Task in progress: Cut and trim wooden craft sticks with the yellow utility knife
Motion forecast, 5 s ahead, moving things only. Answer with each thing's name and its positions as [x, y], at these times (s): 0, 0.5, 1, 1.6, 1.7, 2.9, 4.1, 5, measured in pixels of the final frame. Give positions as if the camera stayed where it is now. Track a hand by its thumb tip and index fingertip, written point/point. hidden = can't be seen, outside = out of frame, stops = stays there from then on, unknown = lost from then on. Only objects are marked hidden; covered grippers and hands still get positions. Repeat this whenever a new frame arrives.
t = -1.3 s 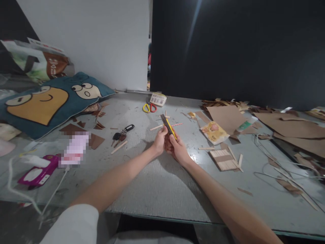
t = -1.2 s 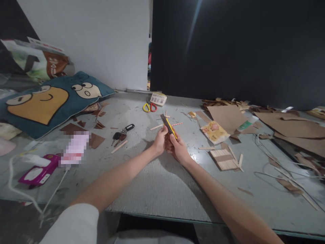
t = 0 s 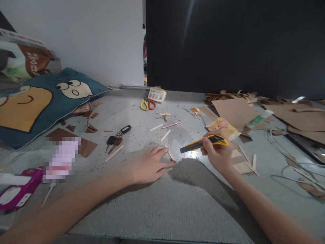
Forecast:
yellow and black utility knife: [204, 143] [196, 148] [193, 152] [192, 152] [191, 152] [192, 153] [191, 154] [189, 156]
left hand: [166, 170]/[176, 164] [166, 167]/[177, 162] [167, 168]/[177, 161] [167, 169]/[176, 161] [167, 169]/[177, 161] [168, 169]/[177, 161] [169, 168]/[175, 161] [175, 162]/[170, 149]
right hand: [201, 137]/[204, 139] [182, 142]/[182, 147] [181, 146]/[178, 151] [180, 147]/[178, 151] [181, 147]/[178, 152] [181, 148]/[178, 151] [177, 150]/[184, 157] [176, 150]/[184, 157]

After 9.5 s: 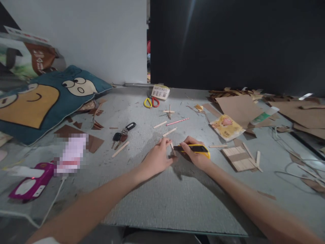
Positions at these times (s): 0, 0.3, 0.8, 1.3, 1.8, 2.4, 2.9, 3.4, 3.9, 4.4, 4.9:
yellow and black utility knife: [193, 148] [193, 149] [199, 150] [203, 140] [205, 137] [203, 139] [205, 130] [191, 133] [186, 131] [180, 134] [178, 135]
left hand: [175, 159]/[172, 146] [175, 158]/[173, 143] [177, 156]/[176, 142] [180, 158]/[177, 143] [179, 158]/[176, 142] [178, 158]/[174, 139] [162, 140]/[164, 137] [160, 141]/[163, 139] stops
right hand: [180, 142]/[185, 150] [181, 142]/[185, 150] [186, 142]/[188, 148] [193, 133]/[196, 139] [195, 132]/[195, 137] [197, 131]/[196, 137] [194, 132]/[197, 126] [197, 142]/[187, 124] [188, 138]/[182, 130] [186, 144]/[180, 142] [184, 145]/[178, 145]

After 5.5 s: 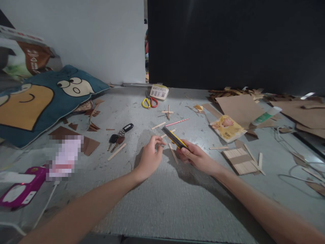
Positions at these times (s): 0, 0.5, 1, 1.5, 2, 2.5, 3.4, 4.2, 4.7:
yellow and black utility knife: [176, 139] [171, 141] [166, 143] [166, 143] [168, 145] [168, 144] [187, 130] [192, 127] [193, 135]
short wooden craft stick: [173, 153] [173, 153] [173, 153] [173, 153] [173, 153] [173, 153] [173, 153] [171, 141] [174, 145]
left hand: [159, 146]/[162, 142] [170, 140]/[173, 143] [157, 134]/[160, 140] [160, 135]/[162, 141] [164, 140]/[167, 143] [164, 139]/[167, 143] [171, 156]/[177, 150] [176, 166]/[179, 153] [171, 161]/[179, 155]
right hand: [180, 148]/[177, 150] [178, 149]/[171, 149] [172, 151]/[161, 146] [174, 151]/[165, 150] [174, 150]/[173, 157] [173, 150]/[166, 151] [188, 140]/[188, 132] [196, 126]/[192, 123] [191, 131]/[185, 129]

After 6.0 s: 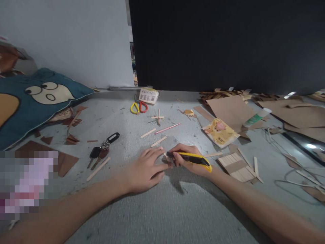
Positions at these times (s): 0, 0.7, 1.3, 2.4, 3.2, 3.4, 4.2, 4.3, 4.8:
yellow and black utility knife: [190, 159] [189, 161] [187, 156] [188, 159] [188, 149] [187, 148] [186, 147] [188, 148] [189, 157]
right hand: [173, 153]/[171, 156] [172, 155]/[170, 159] [168, 153]/[171, 158] [169, 155]/[171, 160] [169, 149]/[173, 155] [170, 149]/[172, 153] [171, 147]/[171, 150] [171, 145]/[172, 149] [168, 152]/[172, 156]

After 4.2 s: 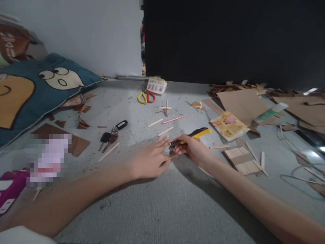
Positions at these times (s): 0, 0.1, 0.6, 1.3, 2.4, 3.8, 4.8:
yellow and black utility knife: [191, 137] [194, 137] [195, 145] [198, 138] [206, 136] [199, 151] [189, 155]
short wooden craft stick: [171, 147] [170, 147] [171, 148] [172, 148] [166, 129] [164, 146] [163, 146]
left hand: [169, 162]/[178, 155] [169, 162]/[178, 155] [168, 162]/[177, 156] [169, 160]/[175, 154] [161, 136]/[160, 141] [161, 155]/[163, 150] [165, 156]/[165, 144]
right hand: [176, 136]/[176, 139] [177, 134]/[178, 138] [174, 140]/[177, 144] [182, 133]/[180, 138] [191, 127]/[187, 130] [178, 141]/[177, 141] [170, 149]/[171, 149]

